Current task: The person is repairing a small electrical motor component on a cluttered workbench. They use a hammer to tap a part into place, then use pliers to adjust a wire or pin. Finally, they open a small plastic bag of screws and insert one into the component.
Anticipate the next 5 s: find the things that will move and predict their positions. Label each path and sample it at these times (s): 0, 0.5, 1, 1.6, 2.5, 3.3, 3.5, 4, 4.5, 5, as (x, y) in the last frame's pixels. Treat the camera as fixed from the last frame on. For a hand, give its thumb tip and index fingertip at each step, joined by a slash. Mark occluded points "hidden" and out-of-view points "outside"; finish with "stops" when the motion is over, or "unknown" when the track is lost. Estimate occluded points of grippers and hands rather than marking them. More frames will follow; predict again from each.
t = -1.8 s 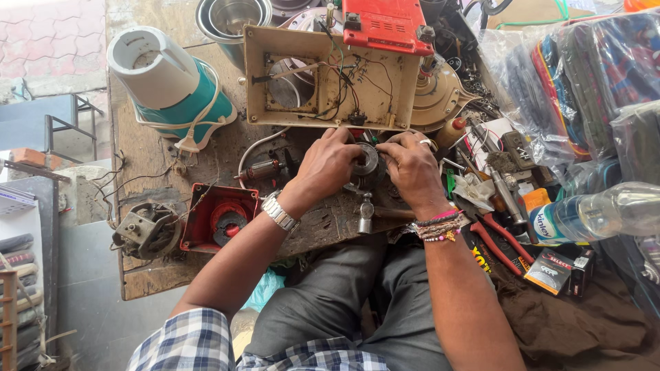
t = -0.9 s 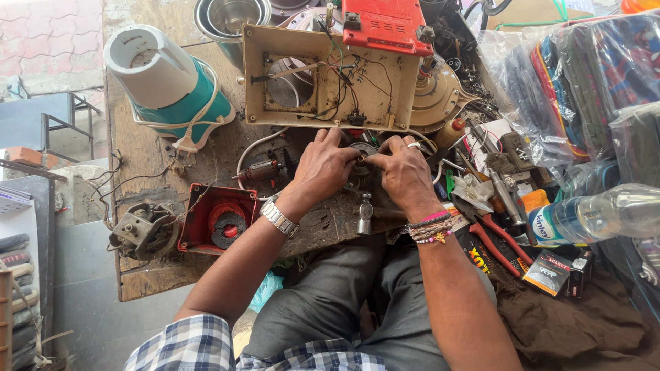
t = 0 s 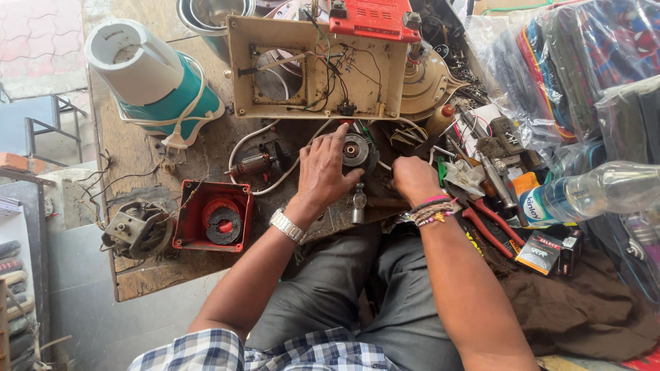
small metal retaining washer: hidden hidden (403, 136) (402, 145) (361, 143) (359, 158) (358, 160) (358, 161) hidden hidden
left hand: (360, 175)/(343, 122) (379, 194)/(379, 187) (397, 184)/(395, 187) (366, 185)/(367, 175) (354, 141)/(351, 133) (359, 180)/(346, 139) (360, 184)/(349, 143) (362, 184)/(350, 143) (362, 184)/(350, 142) (360, 185)/(356, 157)
right hand: (397, 182)/(401, 176) (402, 165)/(402, 161) (411, 134)/(411, 133) (403, 144)/(403, 139) (371, 145)/(370, 141) (370, 155)/(372, 151) (367, 156)/(370, 154) (363, 157)/(366, 154) (379, 142)/(381, 136) (377, 166)/(369, 158)

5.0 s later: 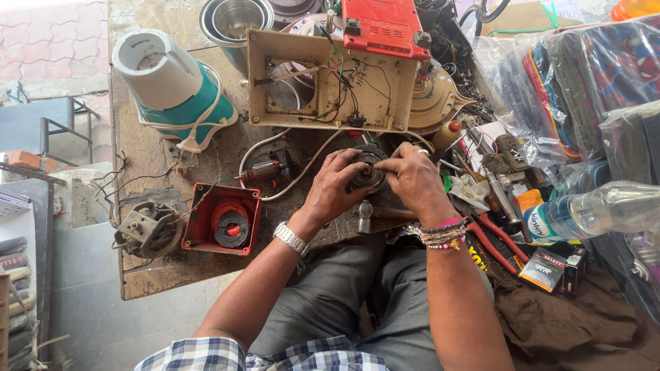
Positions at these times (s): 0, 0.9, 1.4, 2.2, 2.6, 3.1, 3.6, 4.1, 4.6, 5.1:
small metal retaining washer: hidden hidden hidden hidden (396, 157) (382, 162) (369, 162) (368, 164) (370, 163) (365, 156)
left hand: (368, 192)/(365, 164) (368, 182)/(359, 163) (369, 166)/(372, 155) (373, 187)/(371, 166) (373, 186)/(372, 165) (372, 183)/(362, 145) (371, 183)/(362, 144) (371, 184)/(361, 144) (373, 184)/(362, 141) (260, 155)/(276, 153)
right hand: (385, 174)/(378, 166) (389, 171)/(377, 166) (405, 160)/(406, 150) (402, 161)/(406, 150) (402, 155)/(401, 148) (391, 159)/(391, 152) (376, 155)/(373, 148) (374, 156)/(374, 151) (384, 142)/(386, 138) (309, 191)/(298, 162)

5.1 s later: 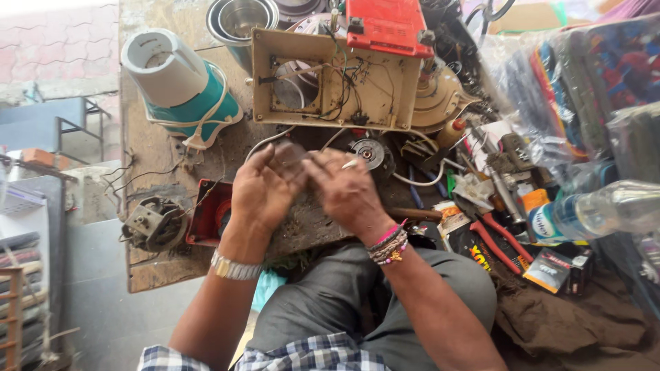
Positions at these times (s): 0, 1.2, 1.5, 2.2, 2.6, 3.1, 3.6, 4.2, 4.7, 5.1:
small clear plastic bag of screws: (473, 192) (469, 189) (478, 183) (387, 163) (378, 146) (376, 131) (380, 131) (375, 127) (369, 125) (384, 131)
left hand: (265, 151)/(281, 149) (347, 200)/(334, 157) (353, 209)/(346, 168) (372, 172)/(388, 164) (369, 158)/(375, 147) (369, 147)/(365, 131) (379, 146)/(367, 126) (379, 142)/(371, 128) (375, 144)/(368, 131) (358, 132)/(367, 131)
right hand: (313, 187)/(302, 158) (472, 204)/(476, 184) (482, 172)/(492, 159) (415, 146)/(424, 136) (408, 145)/(409, 145) (405, 144)/(398, 144) (400, 140)/(393, 138) (399, 138)/(391, 137) (398, 138)/(393, 136) (414, 131)/(409, 130)

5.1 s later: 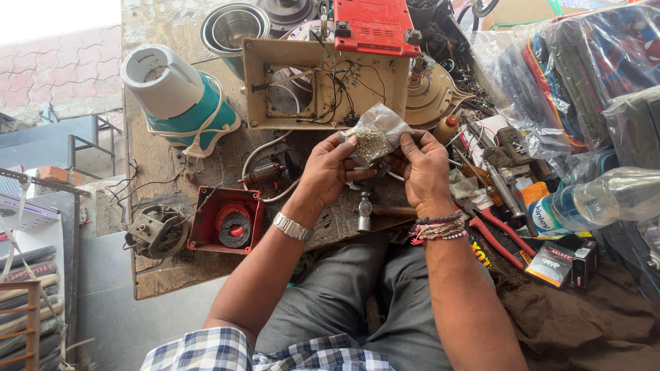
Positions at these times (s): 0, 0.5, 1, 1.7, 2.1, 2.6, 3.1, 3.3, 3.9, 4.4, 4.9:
small clear plastic bag of screws: (375, 135) (373, 137) (373, 151) (381, 142) (378, 140) (381, 142) (375, 152) (376, 167) (374, 176) (379, 171) (382, 170)
left hand: (352, 138)/(361, 136) (350, 141)/(354, 133) (355, 140)/(366, 139) (364, 148)/(368, 141) (350, 139)/(354, 133) (344, 140)/(347, 144) (365, 148)/(369, 139) (370, 159)/(372, 153) (376, 159)/(376, 156) (371, 143)/(376, 141) (377, 154)/(381, 153)
right hand: (407, 133)/(402, 133) (405, 134)/(401, 133) (380, 152)/(382, 137) (413, 132)/(401, 133) (404, 136)/(398, 140) (412, 133)/(405, 137) (399, 140)/(393, 141) (387, 155)/(385, 141) (383, 160)/(382, 152) (388, 148)/(391, 144) (394, 151)/(397, 145)

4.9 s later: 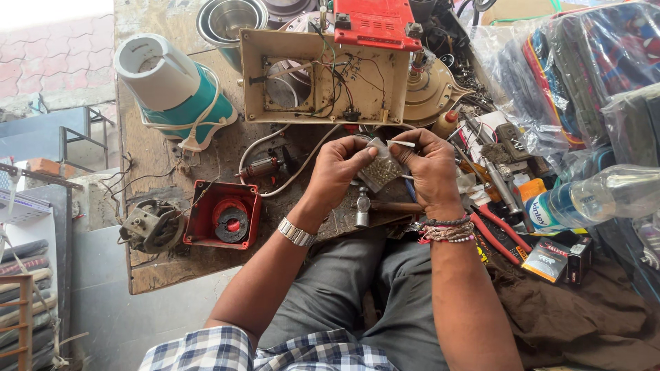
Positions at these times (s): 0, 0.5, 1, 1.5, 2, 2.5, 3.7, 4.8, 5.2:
small clear plastic bag of screws: (379, 166) (374, 165) (374, 164) (361, 177) (366, 186) (361, 192) (356, 175) (357, 178) (352, 180)
thin dark cutting blade: hidden hidden hidden (476, 129) hidden hidden (365, 155) (363, 160) (356, 159)
left hand: (375, 150)/(378, 149) (373, 154)/(372, 152) (366, 147)/(368, 146) (353, 156)/(357, 158) (362, 167)/(365, 168) (359, 172)/(361, 173) (347, 158)/(341, 160) stops
right hand: (391, 147)/(395, 141) (384, 149)/(386, 143) (392, 145)/(391, 142) (487, 136)/(489, 135) (445, 163)/(450, 157) (458, 155)/(457, 158) (361, 155)/(365, 148) (371, 166)/(376, 159) (360, 169)/(359, 156)

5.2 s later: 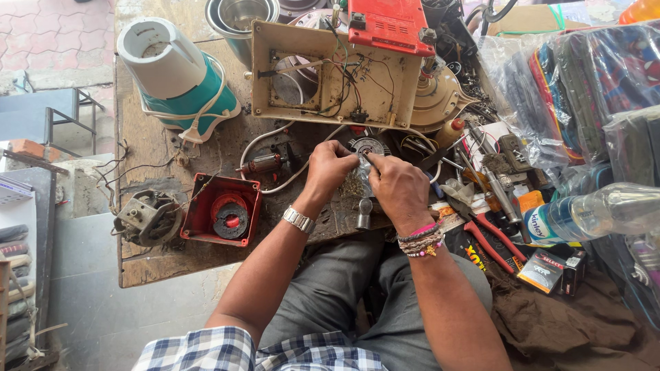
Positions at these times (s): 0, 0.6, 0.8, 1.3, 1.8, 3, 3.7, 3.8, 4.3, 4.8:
small clear plastic bag of screws: (359, 178) (355, 180) (355, 179) (366, 181) (378, 196) (388, 159) (388, 138) (386, 141) (376, 145) (370, 148)
thin dark cutting blade: (366, 158) (363, 164) (393, 161) (460, 155) hidden hidden hidden hidden hidden hidden
left hand: (356, 159)/(350, 161) (357, 157)/(350, 160) (357, 157)/(350, 160) (360, 161)/(355, 160) (376, 174)/(368, 172) (377, 153)/(379, 152) (378, 149)/(378, 123) (382, 149)/(385, 126) (372, 146)/(368, 125) (365, 154)/(360, 127)
right hand: (370, 168)/(370, 155) (364, 170)/(363, 163) (366, 177)/(367, 172) (456, 160)/(465, 150) (382, 174)/(381, 174) (407, 159)/(407, 149) (406, 145)/(390, 140) (404, 145)/(386, 139) (384, 152)/(379, 147) (389, 149)/(387, 143)

